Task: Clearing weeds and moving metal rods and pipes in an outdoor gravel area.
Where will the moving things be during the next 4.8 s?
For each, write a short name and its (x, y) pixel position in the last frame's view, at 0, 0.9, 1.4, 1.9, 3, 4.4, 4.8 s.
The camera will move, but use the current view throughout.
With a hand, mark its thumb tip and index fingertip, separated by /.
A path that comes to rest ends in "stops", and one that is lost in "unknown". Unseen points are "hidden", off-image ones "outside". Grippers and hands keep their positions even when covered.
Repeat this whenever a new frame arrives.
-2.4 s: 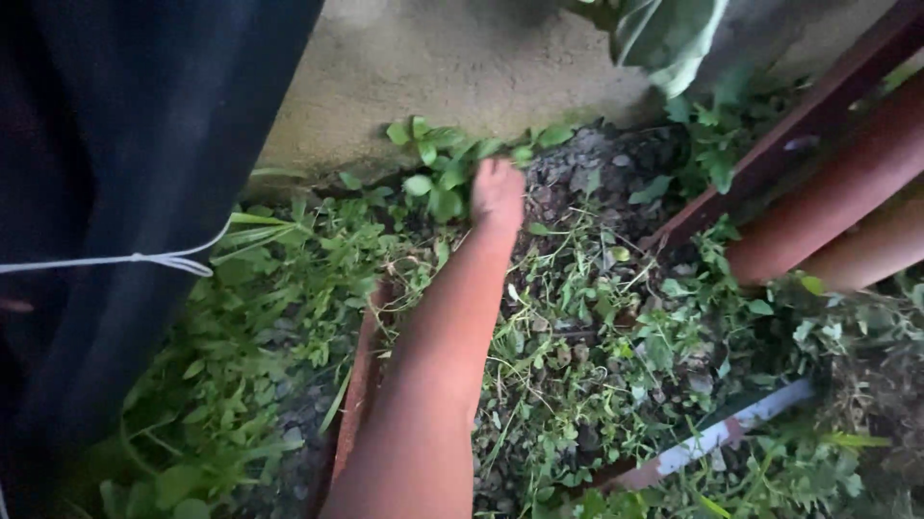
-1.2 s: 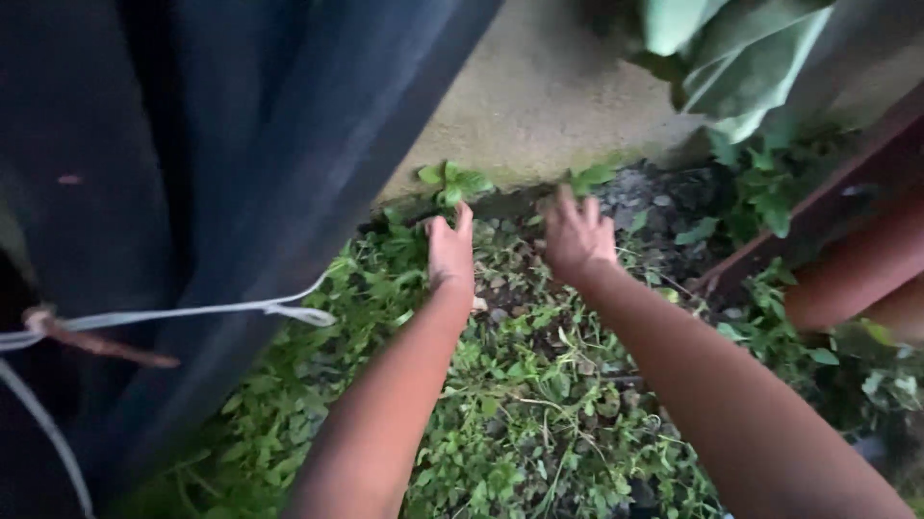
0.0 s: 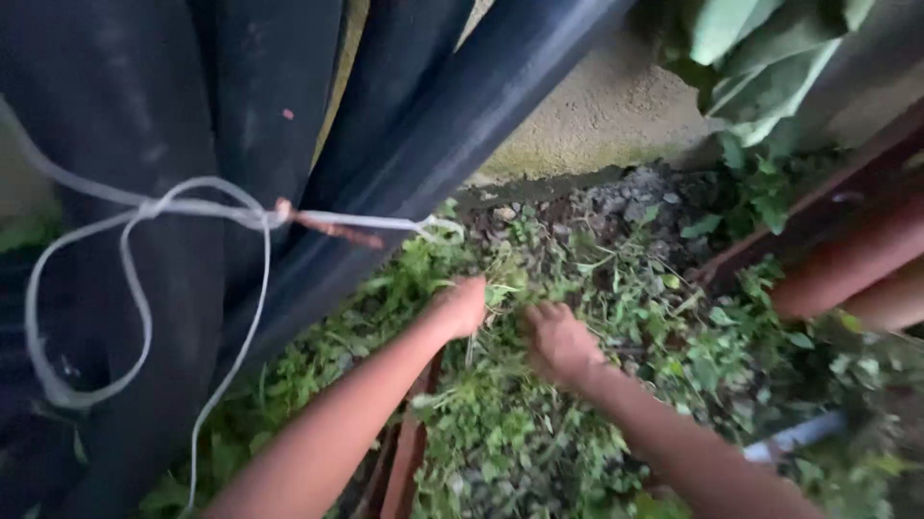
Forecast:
bunch of leafy green weeds: (500, 288) (464, 429) (478, 422) (569, 448) (611, 392) (743, 372) hidden
left hand: (474, 307)/(476, 296) (447, 467)/(422, 440) (442, 483)/(441, 473) (526, 490)/(527, 463) (590, 424)/(583, 446) (716, 409)/(693, 413) outside
right hand: (527, 334)/(522, 320) (485, 446)/(511, 400) (512, 447)/(513, 440) (596, 452)/(596, 400) (651, 393)/(657, 384) (782, 434)/(777, 399) unknown

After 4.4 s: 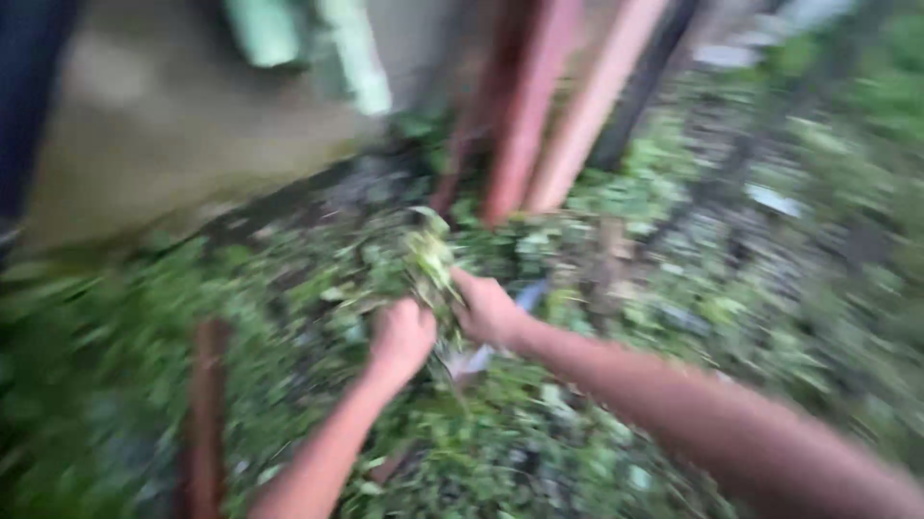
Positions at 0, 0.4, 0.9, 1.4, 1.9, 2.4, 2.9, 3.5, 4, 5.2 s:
bunch of leafy green weeds: (426, 274) outside outside hidden hidden hidden hidden hidden hidden hidden
clump of weeds with brown roots: (606, 267) (606, 267) (606, 267) (606, 267) (606, 267) (561, 264) (579, 340) (589, 362) (595, 365) (570, 434)
left hand: (427, 310)/(420, 322) (870, 257)/(816, 260) outside (605, 272)/(597, 273) (481, 278)/(472, 285) (513, 268)/(505, 274) (542, 262)/(537, 244) (541, 355)/(533, 314) (538, 363)/(532, 367) (533, 415)/(526, 403)
right hand: (454, 303)/(441, 280) outside outside (799, 326)/(768, 297) (553, 242)/(590, 198) (557, 251)/(563, 225) (574, 320)/(565, 289) (599, 353)/(627, 306) (634, 344)/(635, 320) (588, 451)/(603, 441)

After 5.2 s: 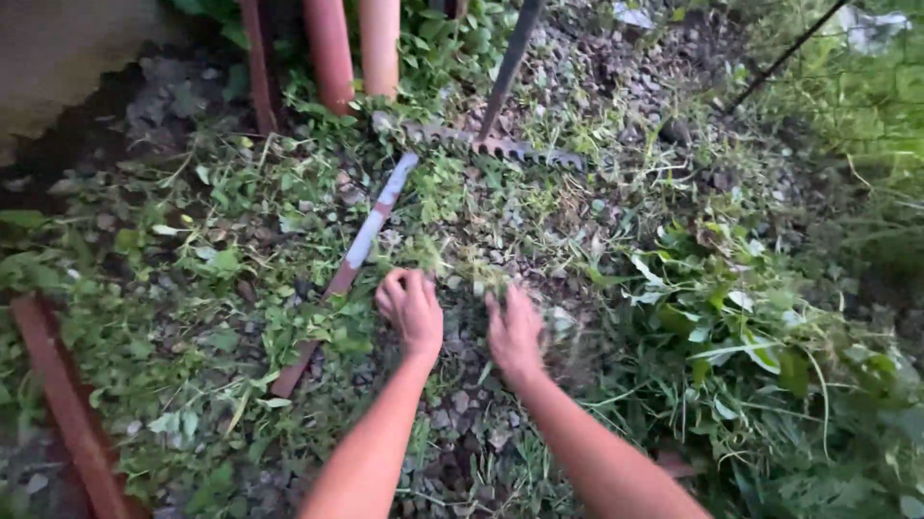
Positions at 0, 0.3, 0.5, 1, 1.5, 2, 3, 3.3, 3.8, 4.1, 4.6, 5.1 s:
clump of weeds with brown roots: (469, 288) (430, 293) (418, 312) (711, 328) (734, 436) stops
handful of grassy weeds: hidden hidden hidden hidden hidden hidden hidden hidden hidden (350, 304) (323, 344) (353, 317)
left hand: (434, 284)/(425, 275) (384, 276)/(384, 274) (356, 292)/(362, 290) (598, 272)/(596, 268) (709, 419)/(705, 379) (436, 416)/(407, 335) (366, 371)/(380, 368) (384, 329)/(388, 307) (343, 312)/(348, 290) (350, 332)/(349, 329) (342, 389)/(342, 378) (344, 331)/(357, 299)
right hand: (491, 300)/(505, 287) (468, 271)/(456, 285) (476, 297)/(458, 301) (789, 263)/(750, 277) (740, 362)/(775, 345) (486, 356)/(489, 311) (431, 387)/(435, 377) (393, 398)/(391, 383) (426, 296)/(439, 250) (453, 282)/(487, 264) (494, 318)/(499, 310) (412, 336)/(417, 326)

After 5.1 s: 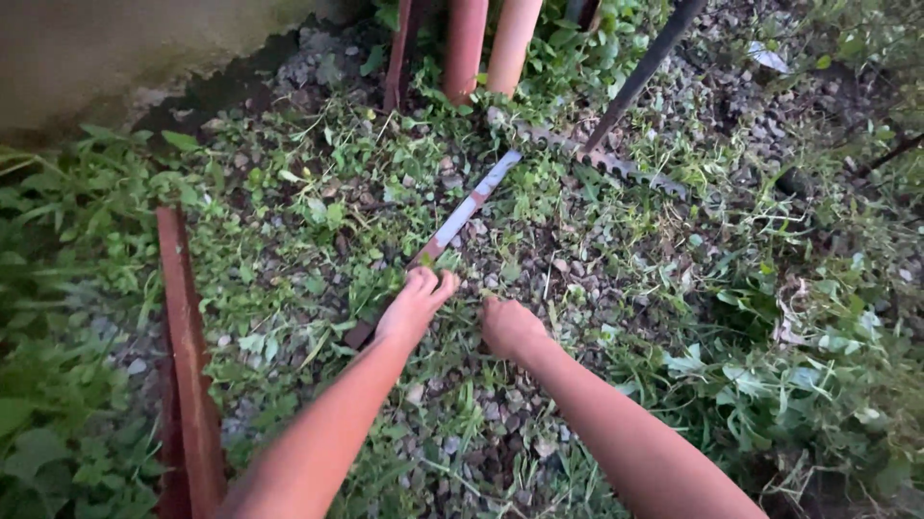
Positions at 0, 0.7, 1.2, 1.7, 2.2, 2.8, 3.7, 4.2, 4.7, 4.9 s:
handful of grassy weeds: (433, 288) (412, 274) (428, 273) (433, 296) (387, 348) (379, 401) (407, 483) (513, 355) (868, 357) outside
left hand: (423, 299)/(441, 272) (426, 276)/(440, 249) (424, 283)/(418, 278) (385, 329)/(388, 313) (351, 318)/(329, 293) (392, 436)/(346, 417) (386, 471)/(370, 481) (500, 307)/(488, 320) (840, 351)/(804, 366) (914, 461)/(839, 375)
right hand: (484, 321)/(489, 313) (533, 203)/(540, 179) (535, 215)/(539, 229) (477, 311)/(485, 305) (456, 359)/(468, 359) (425, 409)/(427, 377) (461, 478)/(448, 461) (517, 354)/(509, 369) (843, 377)/(863, 406) outside

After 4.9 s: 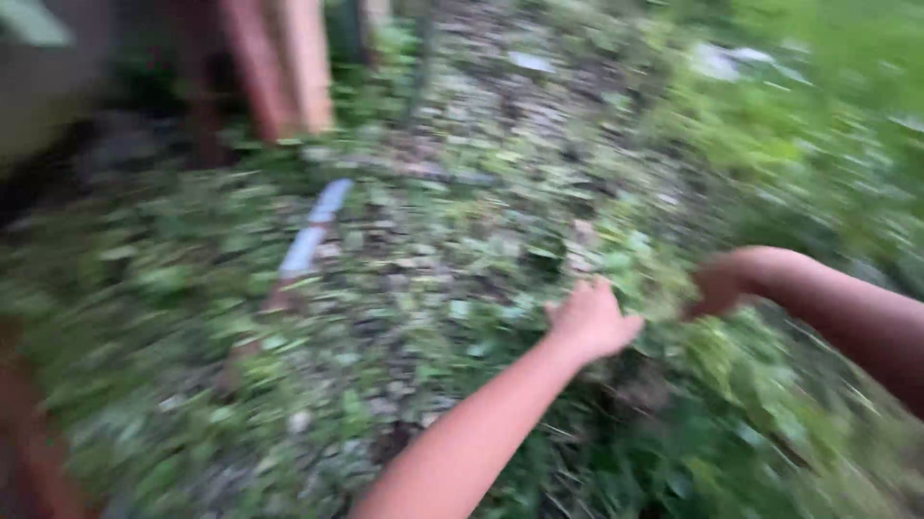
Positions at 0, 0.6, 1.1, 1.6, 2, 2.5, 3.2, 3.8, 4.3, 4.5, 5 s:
bunch of broad-leaved weeds: hidden hidden hidden hidden hidden hidden (360, 133) (256, 149) (281, 170) (262, 168) (272, 165)
left hand: (639, 321)/(594, 280) (202, 290)/(189, 254) (219, 276)/(190, 287) (226, 313)/(228, 310) (262, 182)/(265, 168) (335, 125)/(337, 119) (310, 189)/(310, 192) (254, 176)/(216, 177) (245, 221)/(248, 226) (191, 212)/(192, 214) (197, 122)/(204, 119)
right hand: (682, 321)/(702, 286) (352, 289)/(347, 285) (197, 249)/(196, 256) (373, 130)/(357, 123) (352, 96)/(322, 59) (356, 130)/(348, 107) (381, 137)/(385, 144) (265, 167)/(265, 141) (295, 181)/(290, 172) (288, 200)/(286, 196) (300, 195)/(275, 180)

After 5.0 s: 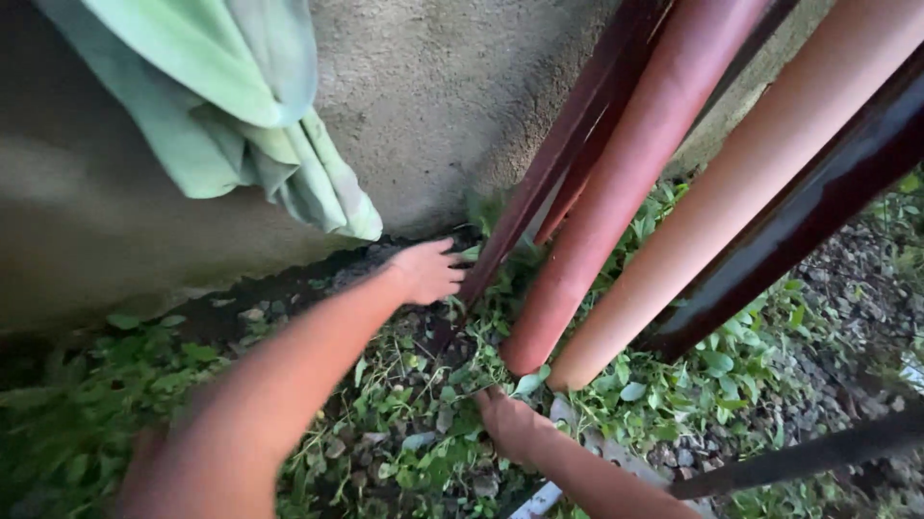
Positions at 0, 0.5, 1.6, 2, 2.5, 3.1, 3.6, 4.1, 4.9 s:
bunch of broad-leaved weeds: (488, 386) (493, 386) (473, 389) outside (105, 495) outside hidden hidden hidden
left hand: (441, 292)/(449, 286) (444, 276)/(481, 284) (232, 470)/(226, 500) (186, 489)/(254, 496) (124, 435)/(179, 454) outside outside outside outside
right hand: (498, 432)/(480, 393) (501, 449)/(481, 393) (476, 425)/(476, 394) outside/(226, 468) (112, 477)/(122, 461) outside unknown

